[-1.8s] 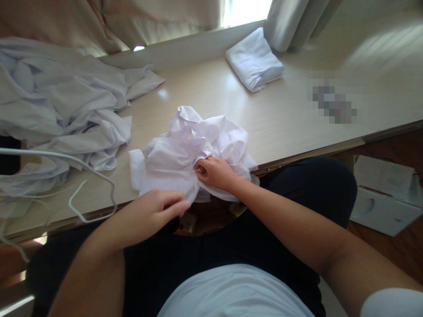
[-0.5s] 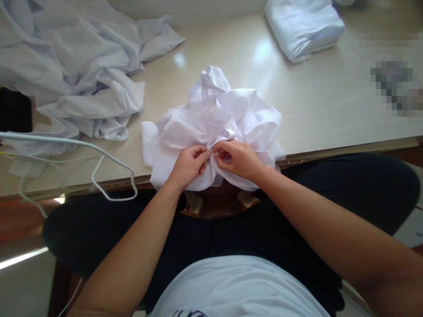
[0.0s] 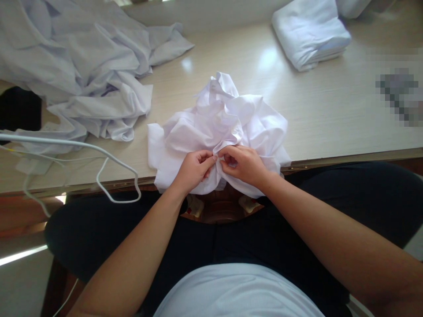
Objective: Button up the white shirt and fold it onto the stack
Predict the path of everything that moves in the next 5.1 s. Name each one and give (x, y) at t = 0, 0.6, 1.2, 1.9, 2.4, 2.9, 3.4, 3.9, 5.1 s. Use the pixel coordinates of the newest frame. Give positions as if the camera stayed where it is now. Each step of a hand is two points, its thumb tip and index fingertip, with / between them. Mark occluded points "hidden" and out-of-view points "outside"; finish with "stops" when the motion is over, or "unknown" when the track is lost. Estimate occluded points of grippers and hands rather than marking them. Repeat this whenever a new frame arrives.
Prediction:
left hand: (220, 157)/(217, 164) (221, 159)/(218, 164) (221, 160)/(219, 164) (222, 159)/(217, 163) (217, 155)/(213, 158) (214, 152)/(210, 157) (214, 152)/(209, 158) (213, 152)/(208, 158) (225, 163)/(211, 165)
right hand: (224, 163)/(220, 159) (226, 164)/(221, 159) (226, 165)/(221, 160) (228, 167)/(225, 164) (224, 159)/(223, 157) (220, 160)/(222, 156) (218, 162)/(222, 156) (221, 156)/(223, 152) (231, 149)/(232, 153)

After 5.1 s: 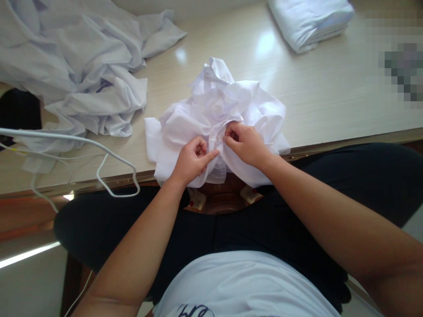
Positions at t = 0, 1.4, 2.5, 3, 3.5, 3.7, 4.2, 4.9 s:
left hand: (221, 151)/(208, 155) (227, 167)/(224, 166) (224, 164)/(223, 167) (224, 164)/(223, 165) (237, 172)/(237, 176) (234, 169)/(228, 174) (225, 165)/(220, 160) (208, 140)/(198, 140)
right hand: (227, 138)/(229, 141) (226, 142)/(226, 142) (231, 188)/(248, 182) (236, 175)/(245, 175) (262, 170)/(279, 175) (270, 157)/(285, 163) (254, 127)/(262, 139) (257, 123)/(254, 135)

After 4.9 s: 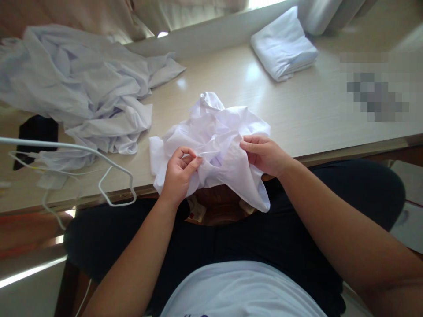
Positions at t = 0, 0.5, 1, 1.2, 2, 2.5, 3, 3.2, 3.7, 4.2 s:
left hand: (203, 158)/(195, 158) (208, 148)/(203, 147) (210, 153)/(206, 155) (210, 153)/(205, 157) (211, 154)/(208, 151) (213, 155)/(210, 153) (213, 156)/(209, 153) (213, 158)/(208, 152) stops
right hand: (240, 145)/(240, 152) (237, 137)/(242, 139) (225, 153)/(240, 162) (224, 153)/(237, 162) (225, 157)/(234, 159) (230, 156)/(237, 160) (225, 159)/(228, 164) (223, 159)/(226, 164) (221, 161)/(224, 166) (221, 162)/(222, 165)

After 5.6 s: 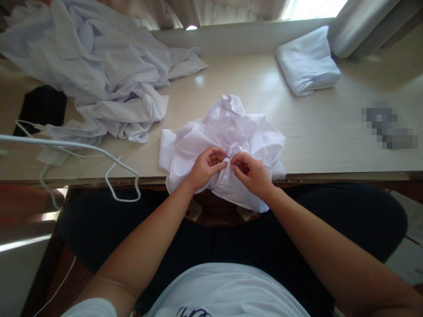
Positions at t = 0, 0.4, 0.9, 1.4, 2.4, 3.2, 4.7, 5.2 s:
left hand: (229, 165)/(225, 155) (228, 165)/(225, 155) (228, 165)/(226, 157) (228, 166)/(222, 160) (228, 166)/(219, 163) stops

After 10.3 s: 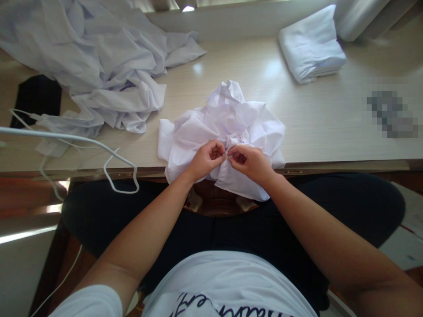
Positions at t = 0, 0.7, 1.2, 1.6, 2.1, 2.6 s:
left hand: (229, 159)/(224, 154) (229, 158)/(225, 155) (231, 157)/(225, 153) (228, 153)/(220, 151) (226, 150)/(219, 149) (225, 150)/(219, 149)
right hand: (232, 161)/(229, 158) (232, 162)/(229, 156) (234, 160)/(233, 155) (231, 157)/(233, 155) (232, 157)/(238, 153) (234, 155)/(239, 155)

